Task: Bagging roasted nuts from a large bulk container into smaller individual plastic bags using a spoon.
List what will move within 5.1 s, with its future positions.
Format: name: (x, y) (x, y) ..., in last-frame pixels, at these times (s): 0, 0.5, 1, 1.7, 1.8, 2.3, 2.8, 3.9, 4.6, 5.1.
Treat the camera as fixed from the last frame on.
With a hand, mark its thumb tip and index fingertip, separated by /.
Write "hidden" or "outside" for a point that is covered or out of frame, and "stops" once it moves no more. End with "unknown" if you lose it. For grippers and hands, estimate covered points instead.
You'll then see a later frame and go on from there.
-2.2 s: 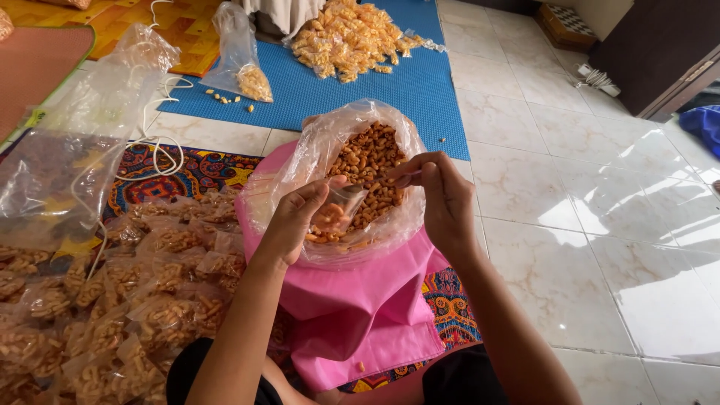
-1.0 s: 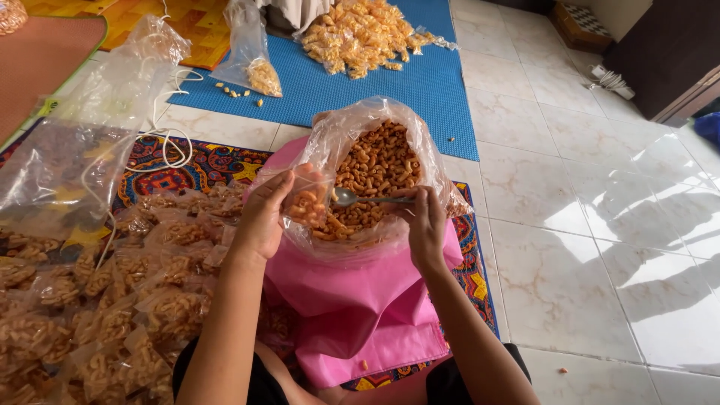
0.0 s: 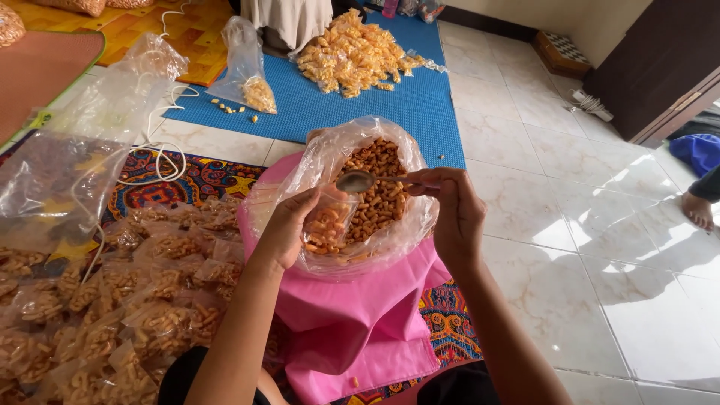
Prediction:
metal spoon: (388, 179) (392, 188) (357, 221) (400, 191) (400, 191) (390, 188) (383, 191) (414, 185) hidden hidden
small clear plastic bag: (327, 220) (325, 221) (295, 211) (326, 228) (331, 228) (336, 226) (338, 226) (343, 228) (347, 240) (357, 243)
left hand: (315, 191)/(327, 196) (313, 192)/(326, 193) (273, 187)/(292, 177) (322, 203)/(332, 200) (324, 202)/(333, 202) (324, 201)/(335, 200) (327, 201)/(339, 199) (342, 207)/(348, 212) (351, 219)/(358, 212) (363, 221)/(371, 218)
right hand: (451, 176)/(424, 179) (465, 179)/(434, 179) (386, 211)/(375, 217) (467, 190)/(443, 189) (467, 186)/(443, 186) (455, 181)/(429, 183) (444, 183)/(420, 186) (498, 178)/(462, 176) (362, 233)/(367, 218) (368, 223)/(367, 222)

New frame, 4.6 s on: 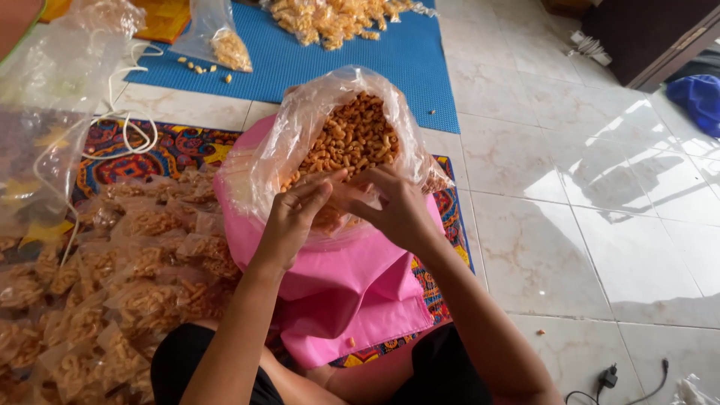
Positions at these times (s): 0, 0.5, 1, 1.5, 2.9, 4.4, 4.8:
metal spoon: hidden hidden (408, 255) hidden (400, 231) (363, 72) (358, 87)
small clear plastic bag: hidden hidden hidden hidden hidden (236, 130) (214, 137)
left hand: (334, 188)/(342, 179) (348, 189)/(356, 186) (329, 178)/(337, 182) (340, 203)/(334, 199) (229, 193)/(217, 190) (245, 136)/(240, 136) (224, 134)/(229, 142)
right hand: (348, 202)/(353, 185) (353, 192)/(352, 189) (357, 196)/(356, 192) (349, 206)/(353, 204) (426, 208)/(403, 210) (393, 36)/(378, 54) (367, 51)/(361, 68)

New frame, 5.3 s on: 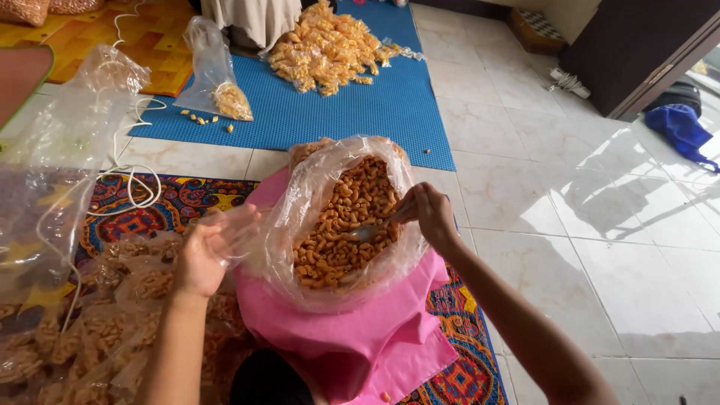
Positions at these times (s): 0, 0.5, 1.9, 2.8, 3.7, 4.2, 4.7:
metal spoon: (380, 225) (420, 209) (374, 214) (385, 212) (412, 189) (384, 199) (385, 234)
small clear plastic bag: (238, 236) (290, 240) (339, 241) (312, 233) (351, 234) (348, 226) (315, 219)
left hand: (218, 224)/(223, 223) (306, 240)/(303, 213) (333, 231)/(355, 225) (304, 211)/(322, 201) (346, 209)/(358, 207) (349, 200)/(365, 201) (304, 190)/(323, 178)
right hand: (421, 189)/(403, 202) (477, 199)/(451, 204) (442, 204)/(421, 216) (416, 199)/(403, 208) (479, 164)/(452, 173) (434, 179)/(414, 188) (414, 206)/(402, 222)

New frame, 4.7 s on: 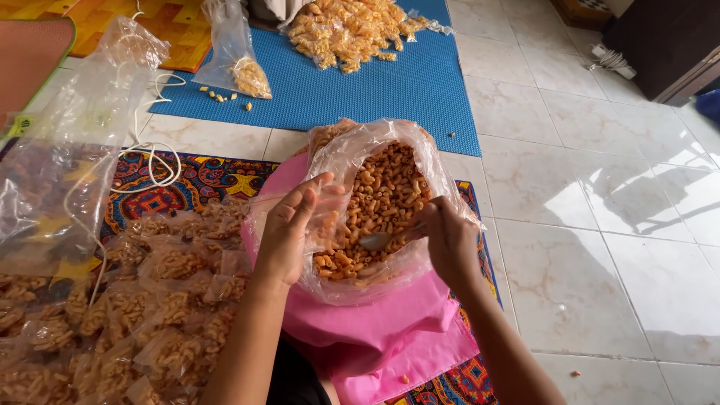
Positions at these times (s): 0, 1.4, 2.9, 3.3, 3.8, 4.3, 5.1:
metal spoon: (396, 234) (408, 198) (361, 186) (426, 186) (395, 203) (383, 216) (381, 211)
small clear plastic bag: (321, 219) (351, 231) (328, 220) (325, 218) (321, 223) (329, 236) (326, 226)
left hand: (308, 188)/(328, 172) (344, 207)/(358, 199) (306, 195)/(328, 185) (294, 196)/(326, 187) (298, 201)/(322, 186) (308, 208)/(336, 196) (308, 201)/(324, 189)
right hand: (428, 204)/(414, 220) (494, 203)/(469, 203) (360, 221)/(349, 215) (455, 196)/(438, 195) (410, 223)/(398, 224) (385, 236)/(376, 238) (400, 220)/(388, 223)

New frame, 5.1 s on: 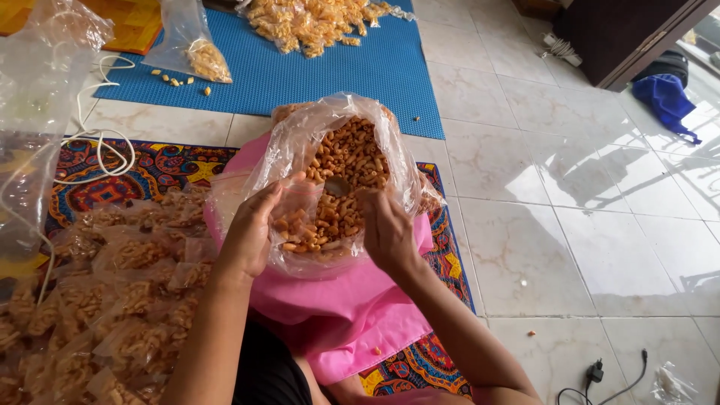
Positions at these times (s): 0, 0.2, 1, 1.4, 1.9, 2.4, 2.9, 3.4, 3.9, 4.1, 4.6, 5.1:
metal spoon: (349, 191) (366, 191) (392, 172) (390, 152) (361, 161) (357, 172) (368, 196) (362, 188) (391, 159) (387, 161) (379, 156) (358, 193)
small clear plastic bag: (295, 208) (288, 201) (308, 207) (316, 196) (317, 200) (328, 199) (292, 194) (290, 195) (321, 207) (324, 208) (319, 207) (295, 199)
left hand: (275, 183)/(292, 172) (272, 177)/(291, 164) (300, 176)/(316, 172) (309, 167)/(328, 175) (314, 170)/(328, 172) (317, 169)/(341, 171) (270, 163)/(292, 152) (272, 168)/(293, 169) (300, 173)/(329, 175) (311, 171)/(334, 174) (304, 172)/(332, 186) (263, 161)/(297, 154)
right hand: (366, 199)/(355, 203) (383, 188)/(374, 192) (454, 161)/(438, 169) (448, 138)/(432, 146) (407, 137)/(392, 144) (403, 142)/(390, 147) (405, 165)/(389, 180) (411, 168)/(396, 174) (463, 139)/(447, 149) (452, 138)/(434, 148) (453, 141)/(430, 146) (392, 175)/(379, 185)

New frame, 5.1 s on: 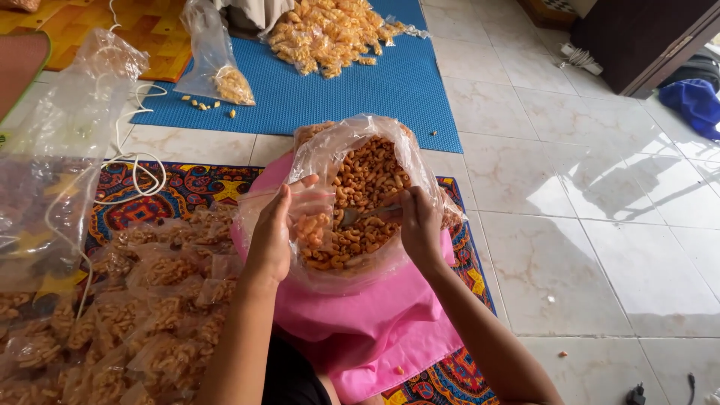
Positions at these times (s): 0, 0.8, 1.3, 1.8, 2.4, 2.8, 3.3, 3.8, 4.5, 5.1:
metal spoon: (374, 210) (402, 179) (391, 187) (383, 208) (383, 227) (381, 223) (425, 178) (404, 183) (396, 194) (399, 196)
small clear plastic bag: (312, 218) (345, 225) (345, 228) (352, 231) (308, 217) (304, 216) (345, 225) (352, 227) (353, 234) (320, 216)
left hand: (281, 183)/(313, 175) (328, 198)/(336, 191) (332, 196)/(354, 199) (344, 203)/(361, 208) (283, 196)/(307, 182) (277, 193)/(305, 181) (329, 195)/(352, 187) (338, 199)/(355, 202) (343, 206)/(358, 211) (301, 193)/(319, 189)
right hand: (407, 192)/(395, 202) (473, 158)/(452, 166) (451, 171)/(430, 180) (416, 182)/(402, 195) (427, 196)/(403, 209) (427, 196)/(406, 202) (503, 162)/(475, 164) (479, 176)/(449, 178) (473, 176)/(443, 183) (433, 186)/(416, 193)

